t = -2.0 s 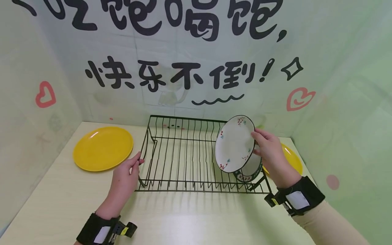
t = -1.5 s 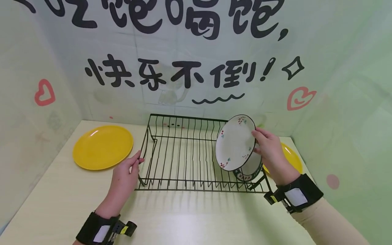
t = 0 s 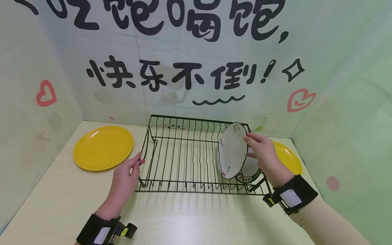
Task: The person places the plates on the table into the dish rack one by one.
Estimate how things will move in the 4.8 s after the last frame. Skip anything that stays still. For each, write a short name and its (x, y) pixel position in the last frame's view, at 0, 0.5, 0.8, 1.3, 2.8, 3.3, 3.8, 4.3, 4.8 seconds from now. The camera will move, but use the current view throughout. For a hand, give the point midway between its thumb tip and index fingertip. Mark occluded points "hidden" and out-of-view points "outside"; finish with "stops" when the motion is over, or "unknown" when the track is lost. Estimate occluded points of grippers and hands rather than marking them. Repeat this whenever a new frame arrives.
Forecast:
right hand: (242, 134) (237, 136) (235, 137) (238, 141) (268, 166) (259, 167) stops

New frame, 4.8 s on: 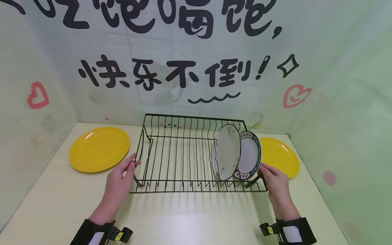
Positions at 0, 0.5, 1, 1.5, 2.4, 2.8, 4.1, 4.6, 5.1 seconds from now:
yellow plate: (99, 150) (99, 150) (99, 150) (99, 150) (98, 150) (99, 149) (92, 145) (108, 148) (126, 151)
left hand: (135, 156) (111, 157) (94, 161) (85, 154) (74, 157) (75, 159) (69, 158) unknown

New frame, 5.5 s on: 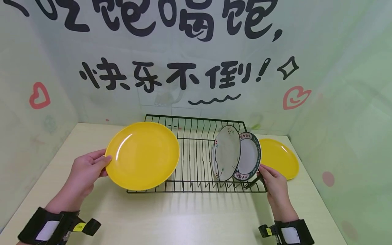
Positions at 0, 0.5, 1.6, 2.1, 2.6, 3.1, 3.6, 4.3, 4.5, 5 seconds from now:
yellow plate: (142, 156) (160, 168) (176, 181) (185, 181) (189, 181) (191, 182) (198, 180) (202, 183) stops
left hand: (112, 150) (129, 158) (145, 167) (152, 169) (156, 168) (157, 170) (156, 163) (136, 154) (134, 150) (137, 151)
right hand: (254, 162) (253, 162) (255, 162) (227, 163) (220, 168) (221, 168) (227, 168) (230, 171) stops

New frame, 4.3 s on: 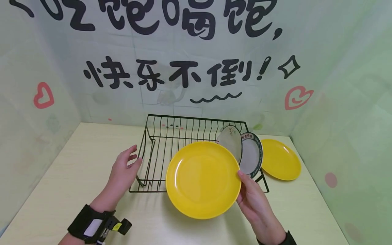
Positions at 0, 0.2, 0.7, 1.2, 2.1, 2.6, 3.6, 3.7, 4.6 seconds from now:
yellow plate: (203, 180) (204, 181) (203, 180) (210, 167) (222, 137) (217, 139) (210, 147) (210, 148) (207, 152)
right hand: (232, 167) (232, 168) (231, 167) (239, 158) (234, 122) (225, 123) (215, 131) (214, 132) (215, 138)

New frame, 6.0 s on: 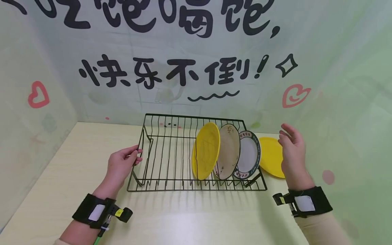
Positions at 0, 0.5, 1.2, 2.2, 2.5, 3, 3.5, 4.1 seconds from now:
right hand: (276, 128) (280, 152) (284, 160) (293, 163) (293, 165) (288, 169) (288, 171) (287, 165)

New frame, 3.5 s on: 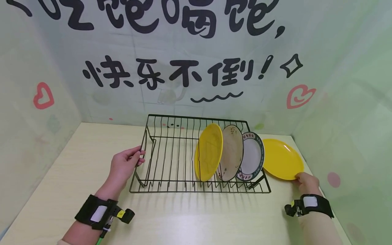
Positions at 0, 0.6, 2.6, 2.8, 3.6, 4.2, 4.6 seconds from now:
yellow plate: (282, 159) (283, 157) hidden hidden hidden (252, 112) (231, 114)

